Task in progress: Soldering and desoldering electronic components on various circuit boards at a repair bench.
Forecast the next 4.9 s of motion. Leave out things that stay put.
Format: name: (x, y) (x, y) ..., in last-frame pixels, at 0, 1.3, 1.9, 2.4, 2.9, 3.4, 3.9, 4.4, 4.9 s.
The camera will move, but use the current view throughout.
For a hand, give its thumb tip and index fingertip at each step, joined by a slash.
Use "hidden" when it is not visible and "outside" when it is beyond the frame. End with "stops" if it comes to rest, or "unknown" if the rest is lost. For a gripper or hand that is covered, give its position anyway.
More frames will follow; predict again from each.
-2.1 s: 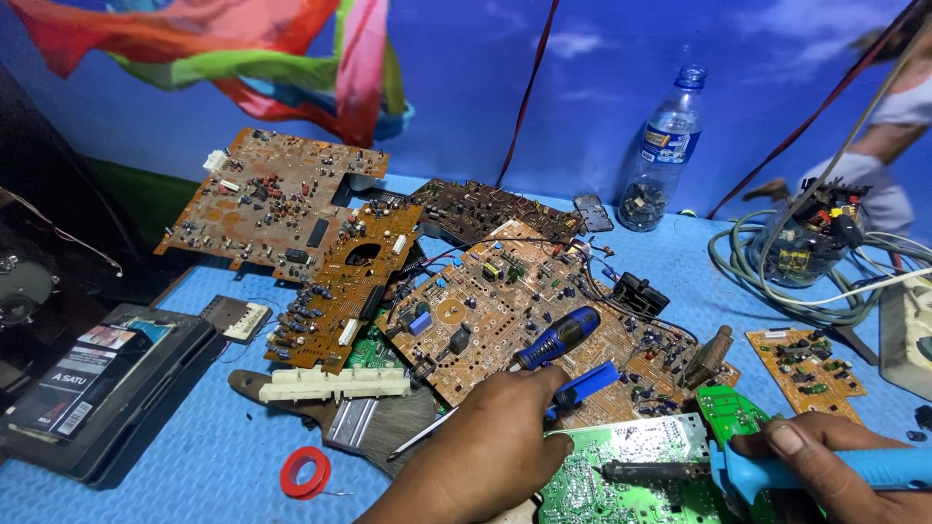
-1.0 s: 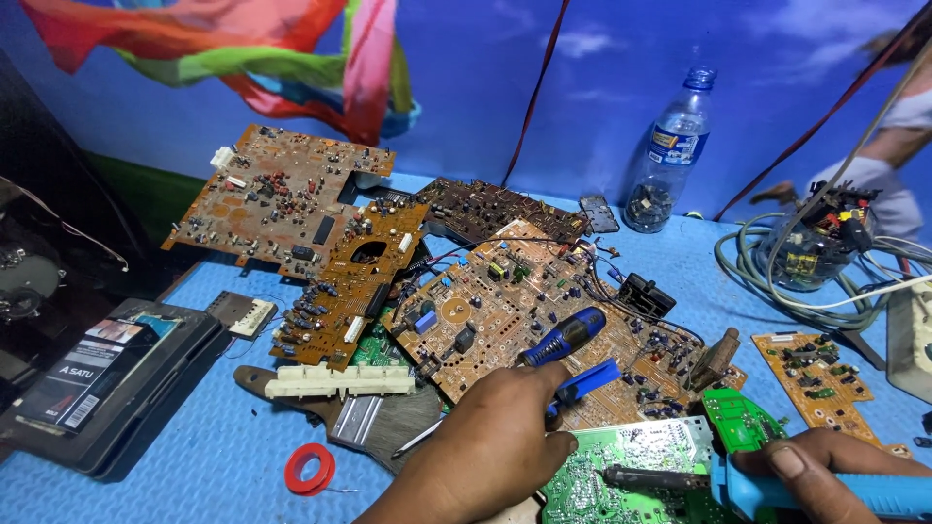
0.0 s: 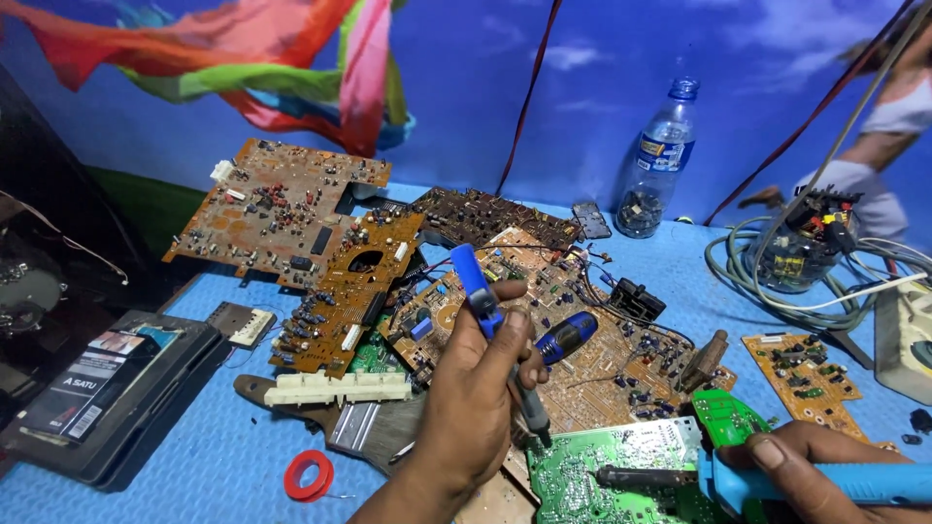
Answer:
light blue soldering iron: (747, 482) (750, 481) (744, 483) (765, 474) (765, 470) (757, 475) (755, 478) stops
blue desoldering pump: (499, 338) (548, 387) (578, 438) (503, 364) (555, 399) (558, 406) (555, 401) (523, 364) (552, 403)
left hand: (519, 320)/(525, 293) (582, 383)/(588, 381) (613, 425)/(603, 422) (531, 358)/(544, 336) (572, 433)/(567, 416) (555, 453)/(560, 408) (564, 436)/(564, 392) (558, 387)/(554, 379) (557, 455)/(551, 404)
right hand: (748, 440)/(721, 465) (753, 441)/(727, 459) (745, 444)/(723, 464) (786, 418)/(759, 436) (784, 415)/(757, 434) (777, 417)/(748, 442) (769, 423)/(741, 441) (761, 452)/(735, 474) (759, 444)/(731, 457)

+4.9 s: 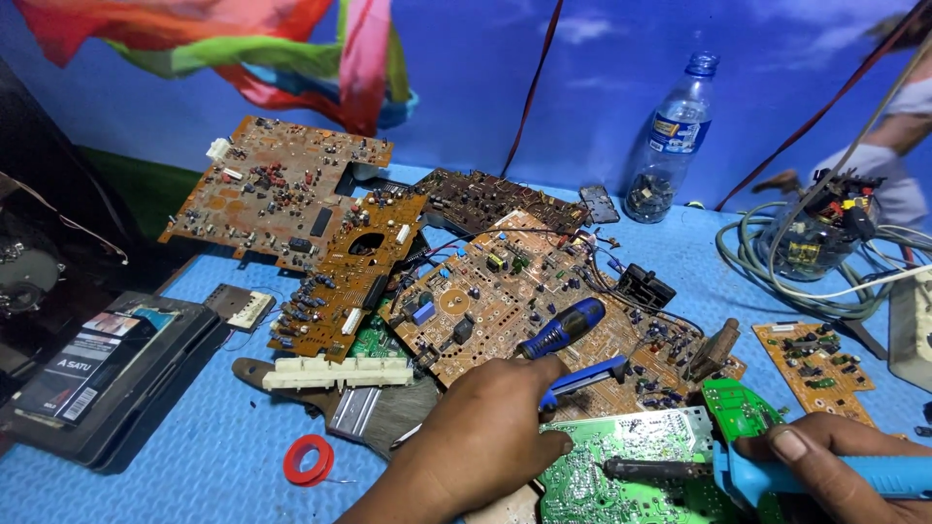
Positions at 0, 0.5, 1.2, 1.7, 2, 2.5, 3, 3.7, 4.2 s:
right hand: (769, 433)/(739, 446) (771, 431)/(747, 446) (787, 419)/(750, 437) (787, 421)/(749, 445) (771, 429)/(746, 444) (768, 426)/(745, 442) (768, 427)/(740, 446) (779, 431)/(755, 454) (767, 437)/(753, 443)

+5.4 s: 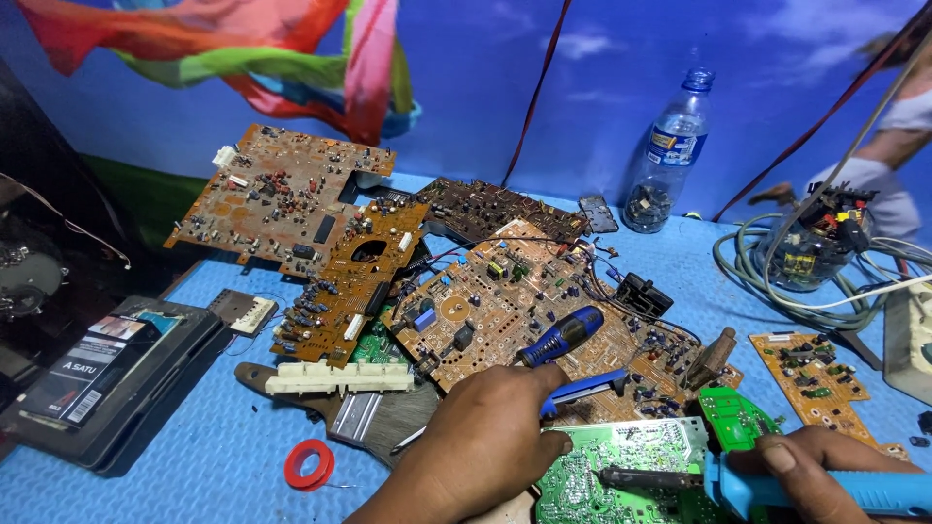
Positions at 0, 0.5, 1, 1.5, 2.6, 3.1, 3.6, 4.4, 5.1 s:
blue desoldering pump: (555, 399) (533, 345) (480, 352) (501, 345) (562, 387) (602, 447) (506, 346) (523, 354) (543, 389)
left hand: (561, 442)/(559, 397) (569, 355)/(571, 320) (423, 275)/(481, 375) (500, 316)/(525, 318) (595, 388)/(595, 375) (640, 441)/(626, 427) (530, 338)/(536, 316) (551, 349)/(558, 324) (555, 413)/(560, 400)
right hand: (757, 446)/(733, 457) (755, 458)/(735, 460) (763, 459)/(745, 463) (758, 452)/(733, 458) (756, 451)/(743, 472) (750, 442)/(744, 475) (782, 434)/(752, 445) (765, 435)/(739, 446) (763, 441)/(740, 449)

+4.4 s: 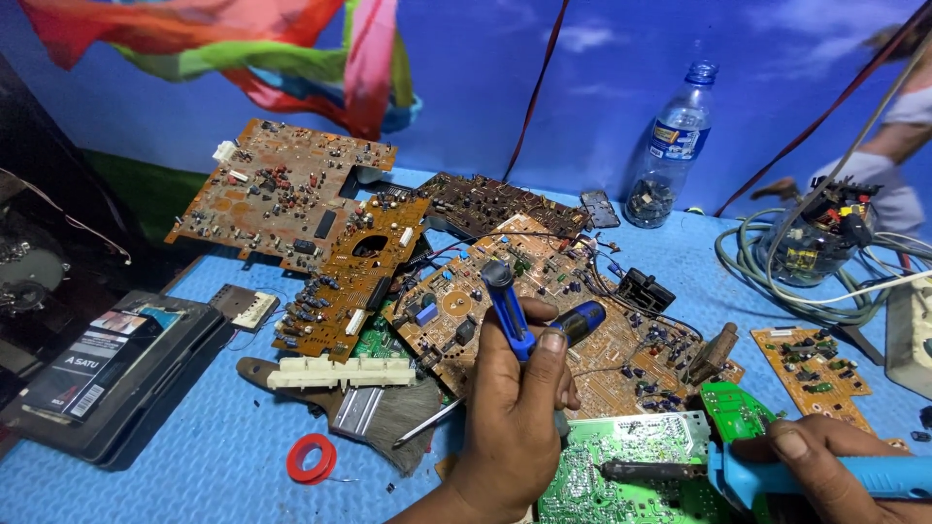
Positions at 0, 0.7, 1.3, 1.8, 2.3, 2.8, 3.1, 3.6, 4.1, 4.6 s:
blue desoldering pump: (523, 345) (543, 381) (501, 332) (488, 351) (516, 345) (543, 363) (565, 401) (561, 400) (496, 340) (508, 345)
left hand: (550, 340)/(557, 316) (554, 405)/(559, 392) (504, 306)/(535, 303) (474, 299)/(499, 353) (530, 324)/(534, 301) (569, 347)/(568, 336) (603, 391)/(593, 372) (593, 397)/(596, 369) (518, 319)/(524, 306) (535, 328)/(538, 313)
right hand: (765, 428)/(739, 439) (763, 433)/(740, 442) (768, 431)/(736, 450) (764, 433)/(737, 451) (762, 431)/(732, 451) (763, 433)/(738, 448) (759, 436)/(732, 445) (765, 432)/(734, 454) (784, 423)/(749, 447) (781, 425)/(746, 445)

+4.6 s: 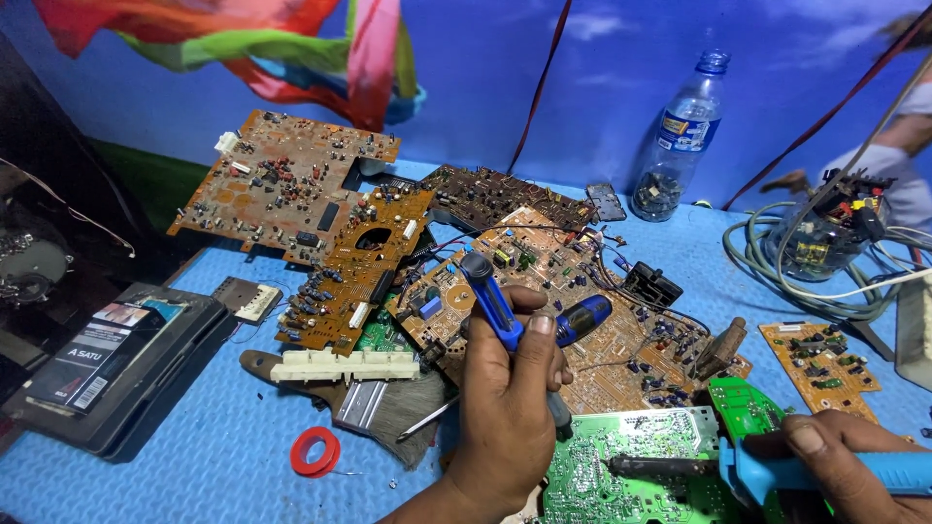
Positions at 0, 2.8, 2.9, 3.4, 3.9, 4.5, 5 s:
light blue soldering iron: (767, 470) outside (926, 398) (836, 351) (859, 382) (855, 383) (846, 386)
blue desoldering pump: (514, 339) (524, 335) (526, 336) (549, 354) (560, 365) stops
green rectangular circuit board: (635, 469) (634, 345) (649, 342) (688, 392) (702, 403) (693, 405) (692, 407)
left hand: (542, 322)/(544, 307) (569, 341)/(562, 337) (575, 341)/(567, 340) (615, 370)/(601, 339) (623, 401)/(609, 353) (624, 399)/(615, 351) (643, 398)/(610, 353)
right hand: (789, 421)/(753, 441) outside (894, 458)/outside (731, 385)/(809, 350) (742, 409)/(842, 393) (744, 409)/(843, 389) (734, 415)/(832, 396)

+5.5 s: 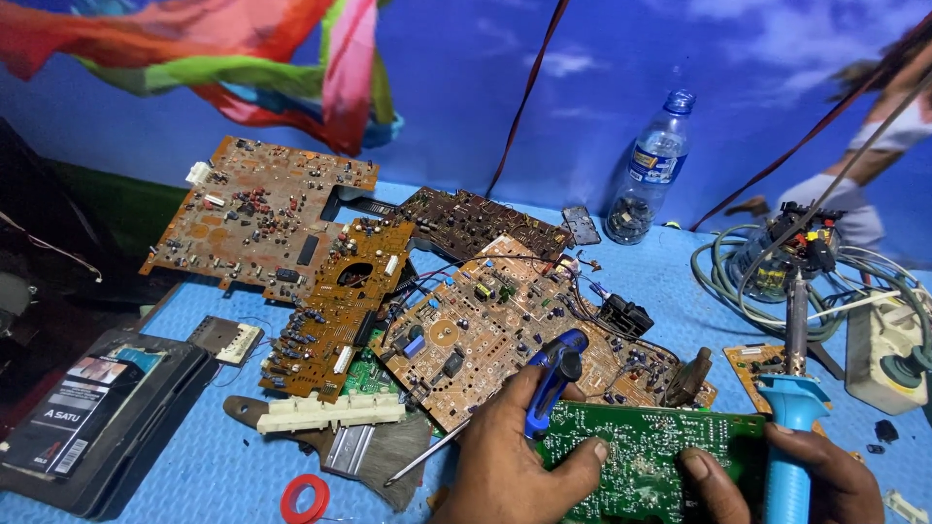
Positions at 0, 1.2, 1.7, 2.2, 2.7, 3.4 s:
light blue soldering iron: (792, 425) (774, 412) (775, 414) (784, 420) (788, 419) (790, 433)
left hand: (596, 442)/(581, 393) (599, 444)/(583, 413) (597, 439)/(582, 413) (567, 424)/(576, 395) (585, 447)/(586, 394) (595, 451)/(588, 388)
right hand: (692, 452)/(778, 432) (690, 445)/(765, 418) (690, 446)/(765, 419) (694, 457)/(772, 427) (698, 452)/(775, 425) (690, 456)/(775, 438)

